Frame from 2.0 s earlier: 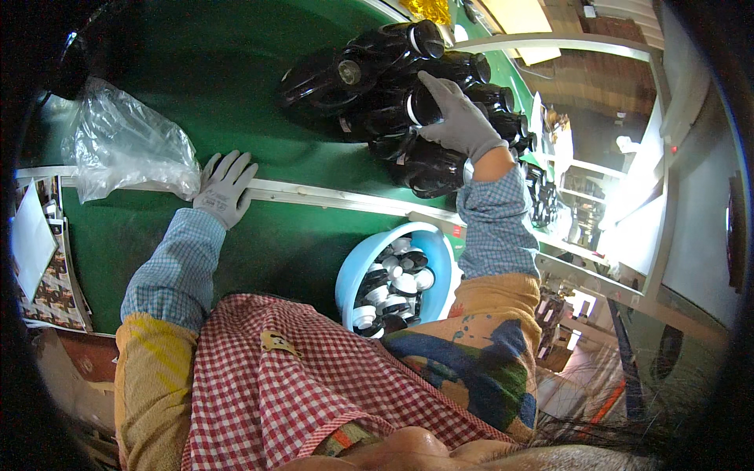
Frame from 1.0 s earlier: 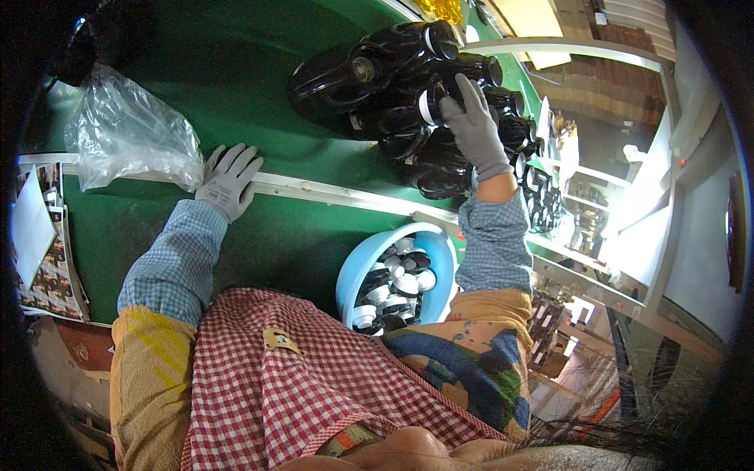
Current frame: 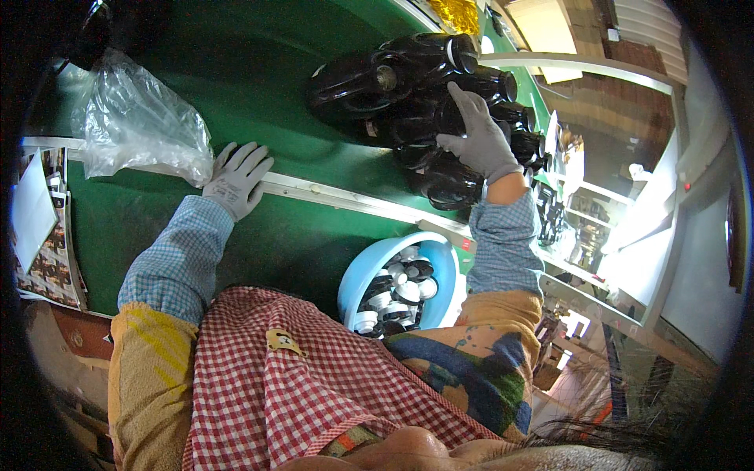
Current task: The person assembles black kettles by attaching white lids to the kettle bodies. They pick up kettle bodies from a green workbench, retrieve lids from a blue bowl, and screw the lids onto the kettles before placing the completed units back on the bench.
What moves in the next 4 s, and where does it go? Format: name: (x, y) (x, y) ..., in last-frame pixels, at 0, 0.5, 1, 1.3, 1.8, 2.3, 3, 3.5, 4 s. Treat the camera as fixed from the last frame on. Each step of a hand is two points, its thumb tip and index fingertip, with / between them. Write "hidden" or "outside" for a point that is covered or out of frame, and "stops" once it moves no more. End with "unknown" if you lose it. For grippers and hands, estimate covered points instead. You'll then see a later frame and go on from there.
right hand: (443, 141)/(452, 85) (453, 144)/(444, 96) (440, 133)/(457, 89) (448, 143)/(449, 95) (444, 136)/(454, 92) (449, 145)/(448, 99) (456, 149)/(442, 111) (443, 133)/(470, 90) (447, 124)/(471, 105)

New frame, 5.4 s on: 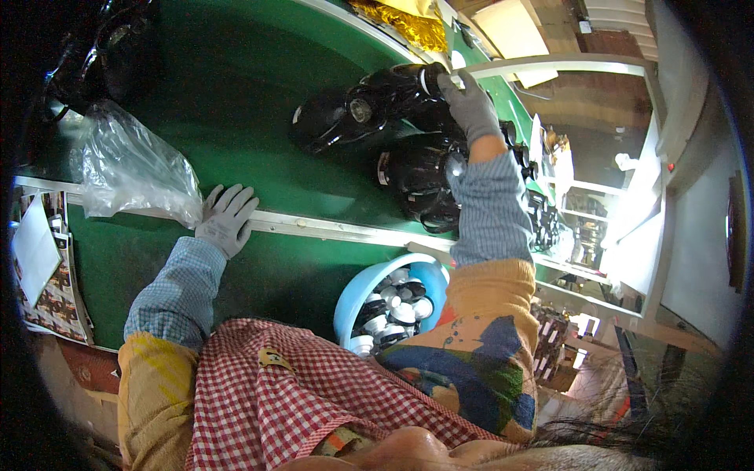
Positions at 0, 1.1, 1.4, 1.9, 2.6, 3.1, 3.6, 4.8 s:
black and white lid: hidden hidden hidden hidden hidden (409, 285) (408, 172) (390, 108)
left hand: (246, 224)/(254, 199) (247, 227)/(253, 201) (248, 226)/(254, 200) (247, 227)/(255, 200) (242, 222)/(251, 199) (247, 218)/(253, 192) (326, 139)/(317, 109) (350, 152)/(338, 118)
right hand: (434, 82)/(461, 75) (434, 58)/(454, 62) (452, 64)/(466, 61) (424, 78)/(451, 79) (439, 103)/(458, 95) (402, 291)/(419, 272) (408, 182)/(429, 149) (380, 130)/(388, 78)

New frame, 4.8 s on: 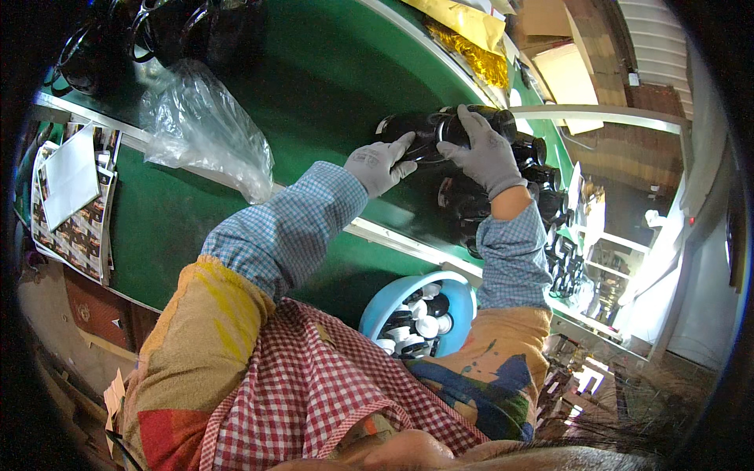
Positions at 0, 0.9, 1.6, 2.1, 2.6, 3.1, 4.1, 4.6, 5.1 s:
clear plastic bag: (206, 127) (206, 127) (206, 127) (206, 127) (233, 150) (330, 231) (512, 217) stops
black kettle body: (415, 137) (419, 137) (415, 136) (418, 150) (439, 184) stops
black and white lid: (456, 132) (462, 135) (454, 131) (462, 142) (476, 179) (476, 179) hidden hidden hidden
left hand: (413, 164)/(407, 131) (415, 167)/(408, 134) (417, 169)/(407, 136) (376, 185)/(376, 138) (214, 141)/(219, 135) (290, 213)/(298, 199) (248, 247)/(257, 239) (234, 259)/(242, 249) (361, 356)/(388, 332)
right hand: (444, 150)/(458, 104) (472, 129)/(483, 119) (439, 148)/(463, 106) (448, 148)/(477, 126) (436, 223)/(458, 194) (361, 261)/(354, 248) (461, 302)/(462, 285) (474, 303)/(482, 290) (389, 318)/(404, 291)

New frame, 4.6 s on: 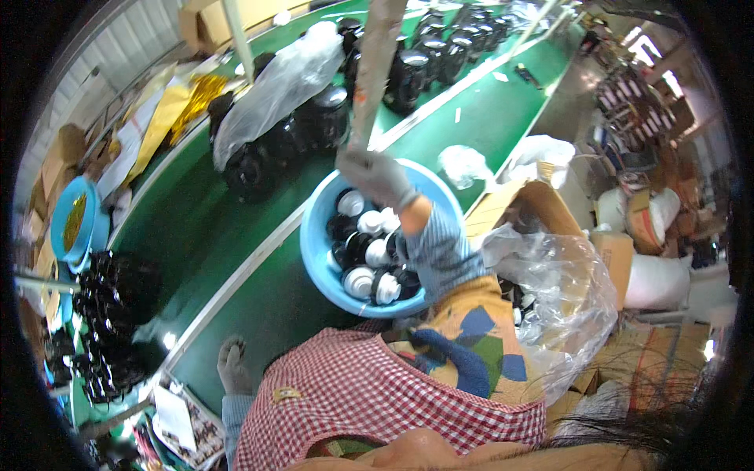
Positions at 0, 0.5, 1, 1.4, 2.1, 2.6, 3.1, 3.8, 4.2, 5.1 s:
black and white lid: hidden (376, 287) (341, 259) (202, 332) (100, 299) stops
black and white lid: hidden hidden hidden hidden (348, 196) (114, 251) (110, 267) stops
black and white lid: hidden hidden hidden hidden hidden (148, 253) (161, 307) (99, 307) (96, 309) (88, 313)
left hand: (233, 346)/(234, 337) (361, 306)/(364, 266) (350, 278)/(345, 248) (197, 325)/(196, 314) (99, 288)/(97, 287) (101, 302)/(94, 300) (170, 313)/(145, 295) (90, 310)/(92, 315) (84, 310)/(72, 312) (195, 355)/(187, 343)
right hand: (339, 174)/(337, 159) (363, 255)/(346, 229) (358, 251)/(355, 234) (368, 240)/(368, 223) (360, 196)/(363, 190) (117, 246)/(122, 238) (123, 287)/(125, 280) (379, 271)/(380, 224) (345, 249)/(343, 205) (291, 215)/(281, 182)

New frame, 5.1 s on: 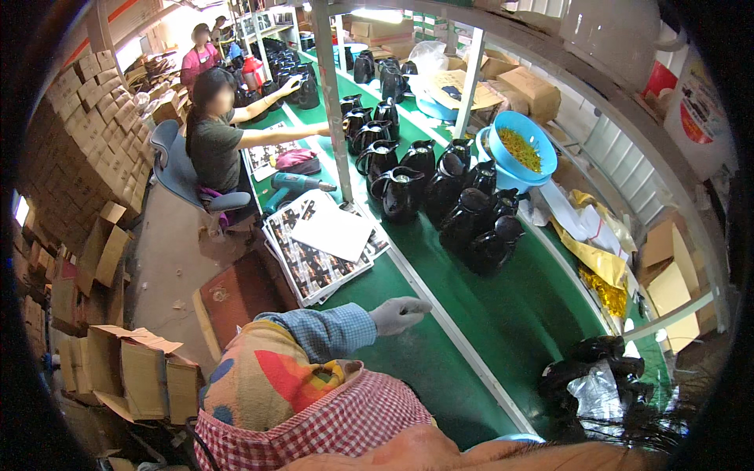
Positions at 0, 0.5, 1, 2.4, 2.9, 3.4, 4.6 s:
black and white lid: (508, 227) (508, 227) (508, 227) (501, 332) (464, 387) (468, 388) (464, 383)
black and white lid: hidden (443, 355) (413, 162) (411, 179) stops
black and white lid: hidden (467, 357) (525, 219) (513, 204) stops
black kettle body: (492, 250) (492, 250) (492, 250) (472, 318) (436, 374) stops
left hand: (422, 322)/(431, 310) (440, 368)/(454, 341) (415, 177)/(415, 153) (470, 330)/(473, 318) (435, 380)/(436, 367) stops
right hand: (521, 413)/(550, 405) (441, 374)/(461, 350) (519, 225)/(528, 206) (482, 345)/(514, 318) (441, 405)/(471, 369) (456, 391)/(480, 376) (443, 398)/(479, 369)

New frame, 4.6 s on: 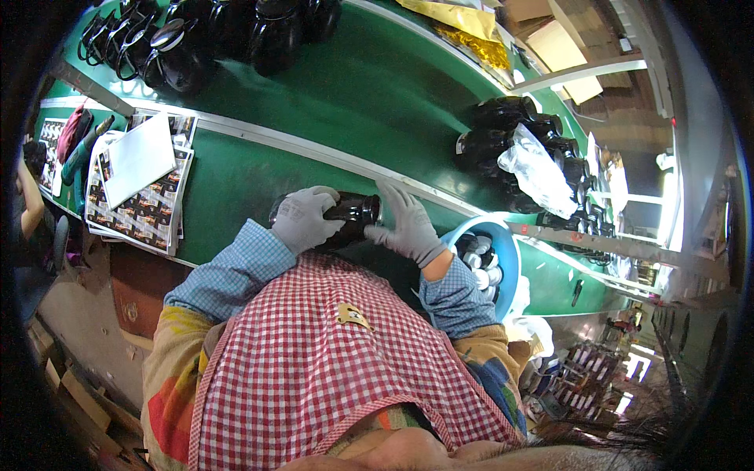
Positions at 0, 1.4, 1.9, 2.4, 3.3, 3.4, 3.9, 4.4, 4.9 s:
black and white lid: (277, 7) (272, 16) (381, 177) (387, 207) (385, 199) (383, 200) (385, 208) (446, 159) (490, 124)
black and white lid: (373, 211) (464, 95) (500, 87) stops
black kettle body: (338, 219) (463, 103) (472, 98) stops
black kettle body: (275, 41) (268, 47) (341, 196) (347, 213) (346, 208) (345, 208) (344, 210) (406, 166) (460, 129)
left hand: (335, 225)/(326, 210) (264, 56)/(255, 54) (332, 206)/(329, 192) (349, 227)/(345, 216) (348, 224)/(341, 210) (348, 224)/(341, 210) (345, 224)/(339, 212) (369, 190)/(369, 154) (322, 24)/(301, 18)
right hand: (363, 236)/(379, 181) (454, 100)/(462, 84) (384, 206)/(375, 153) (399, 196)/(400, 169) (377, 222)/(392, 176) (376, 223)/(389, 175) (369, 223)/(384, 176) (421, 172)/(445, 139) (478, 141)/(501, 122)

